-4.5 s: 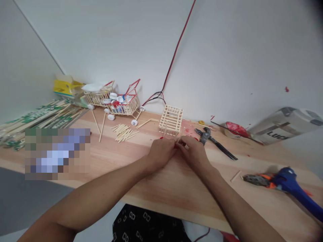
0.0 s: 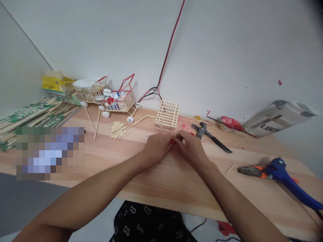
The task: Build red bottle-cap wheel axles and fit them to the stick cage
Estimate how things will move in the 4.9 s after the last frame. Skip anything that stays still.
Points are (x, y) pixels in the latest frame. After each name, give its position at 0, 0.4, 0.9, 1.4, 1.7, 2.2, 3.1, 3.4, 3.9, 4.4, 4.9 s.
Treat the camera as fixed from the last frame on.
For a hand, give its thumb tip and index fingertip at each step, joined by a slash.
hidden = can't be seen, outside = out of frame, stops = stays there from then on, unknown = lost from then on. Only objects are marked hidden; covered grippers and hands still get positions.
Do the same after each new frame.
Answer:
red bottle cap: hidden hidden (190, 147) (190, 147) (190, 147) (190, 147) (186, 158) (182, 161) (181, 158) (179, 158) (179, 156)
blue hot glue gun: (280, 172) (280, 172) (280, 172) (280, 172) (280, 172) (280, 172) (280, 172) (280, 172) (282, 172) (313, 177) (252, 169)
left hand: (172, 143)/(169, 141) (149, 122)/(150, 125) (139, 124)/(142, 123) (158, 129)/(158, 126) (159, 132)/(159, 128) (156, 127)/(158, 124) (185, 162)/(193, 155) (185, 167)/(191, 159) (186, 163)/(187, 156) (185, 167)/(185, 154) (183, 168)/(182, 146)
right hand: (176, 139)/(176, 142) (178, 140)/(176, 141) (190, 133)/(186, 130) (219, 122)/(213, 122) (198, 133)/(196, 131) (191, 137)/(189, 134) (189, 167)/(186, 154) (184, 172)/(184, 157) (284, 180)/(296, 175) (304, 184)/(311, 175) (237, 173)/(224, 165)

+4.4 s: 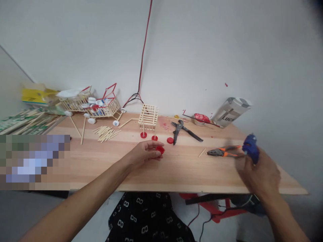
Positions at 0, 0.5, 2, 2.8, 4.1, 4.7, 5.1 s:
blue hot glue gun: (251, 149) (206, 145) (184, 155) stops
left hand: (162, 154)/(163, 145) (161, 156)/(160, 139) (160, 153)/(162, 147) stops
right hand: (247, 154)/(252, 148) (196, 150)/(191, 148) (180, 165)/(189, 176) stops

